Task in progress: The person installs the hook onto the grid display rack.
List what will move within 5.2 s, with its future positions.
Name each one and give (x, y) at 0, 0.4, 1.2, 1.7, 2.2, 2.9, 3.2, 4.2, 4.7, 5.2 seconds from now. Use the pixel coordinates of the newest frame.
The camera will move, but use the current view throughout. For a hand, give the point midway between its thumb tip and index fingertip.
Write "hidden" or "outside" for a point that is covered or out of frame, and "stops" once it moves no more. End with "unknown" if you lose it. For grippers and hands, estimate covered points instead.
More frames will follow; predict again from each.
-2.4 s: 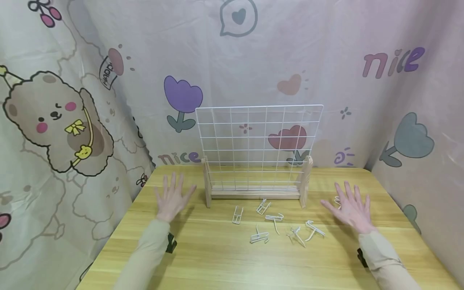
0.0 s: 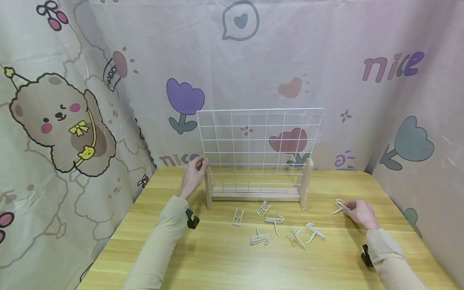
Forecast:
white metal hook: (341, 206) (341, 206) (334, 195) (327, 187) (324, 175) (316, 154) (312, 150) (307, 147) stops
right hand: (341, 211) (343, 211) (333, 201) (325, 190) (322, 178) (315, 158) (311, 153) (307, 150) stops

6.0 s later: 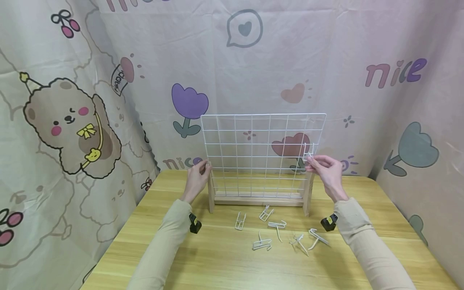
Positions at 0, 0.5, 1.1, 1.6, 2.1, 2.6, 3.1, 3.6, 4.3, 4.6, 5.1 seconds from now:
white metal hook: (318, 238) (318, 238) (318, 238) (318, 238) (318, 238) (317, 236) (314, 226) stops
right hand: (307, 158) (309, 160) (308, 172) (306, 203) (318, 230) (317, 240) (313, 232) (315, 234) (314, 233) stops

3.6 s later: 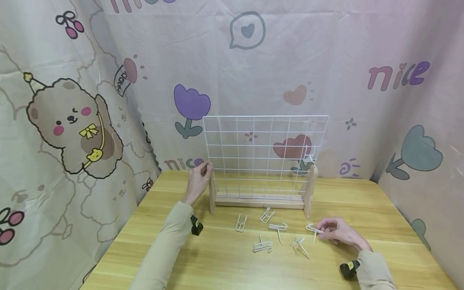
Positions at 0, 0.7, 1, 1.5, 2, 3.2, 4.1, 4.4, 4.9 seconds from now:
white metal hook: (315, 230) (314, 229) (314, 229) (313, 228) (313, 228) (304, 214) (294, 197) (290, 188) (285, 176)
right hand: (316, 237) (315, 235) (314, 235) (314, 234) (313, 234) (304, 218) (293, 202) (288, 194) (282, 180)

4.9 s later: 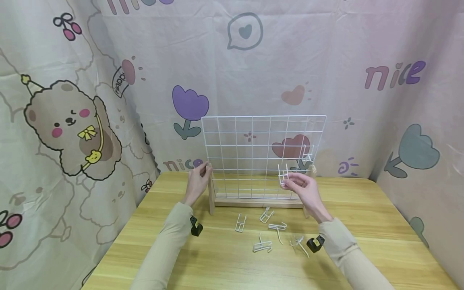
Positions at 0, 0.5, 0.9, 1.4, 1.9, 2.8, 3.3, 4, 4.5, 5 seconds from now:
white metal hook: (283, 176) (280, 165) (277, 160) (277, 154) stops
right hand: (280, 180) (277, 169) (275, 163) (274, 157) (274, 155) (272, 157) (272, 158) (272, 159) (273, 161) (275, 165)

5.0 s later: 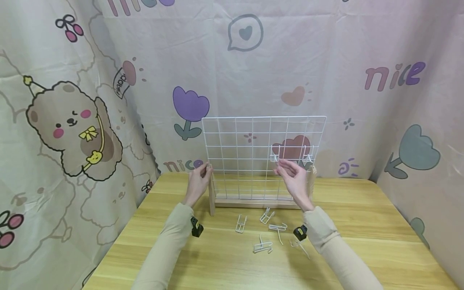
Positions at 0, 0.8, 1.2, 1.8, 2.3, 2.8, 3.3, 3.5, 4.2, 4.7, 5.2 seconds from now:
white metal hook: (299, 245) (299, 245) (299, 241) (299, 231) (298, 227) (297, 224) (298, 228) (298, 227) (298, 226) stops
right hand: (275, 165) (296, 229) (300, 242) (298, 232) (297, 229) (299, 229) (299, 233) (299, 233) (301, 233) stops

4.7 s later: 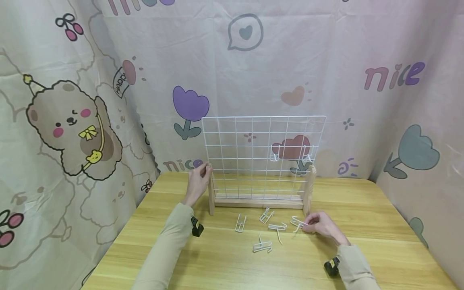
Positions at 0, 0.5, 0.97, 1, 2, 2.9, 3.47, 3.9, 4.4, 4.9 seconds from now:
white metal hook: (299, 224) (298, 223) (299, 221) (299, 221) (285, 208) (262, 184) (252, 165) (246, 156) stops
right hand: (302, 231) (302, 231) (301, 229) (301, 229) (284, 212) (259, 189) (248, 170) (243, 160) stops

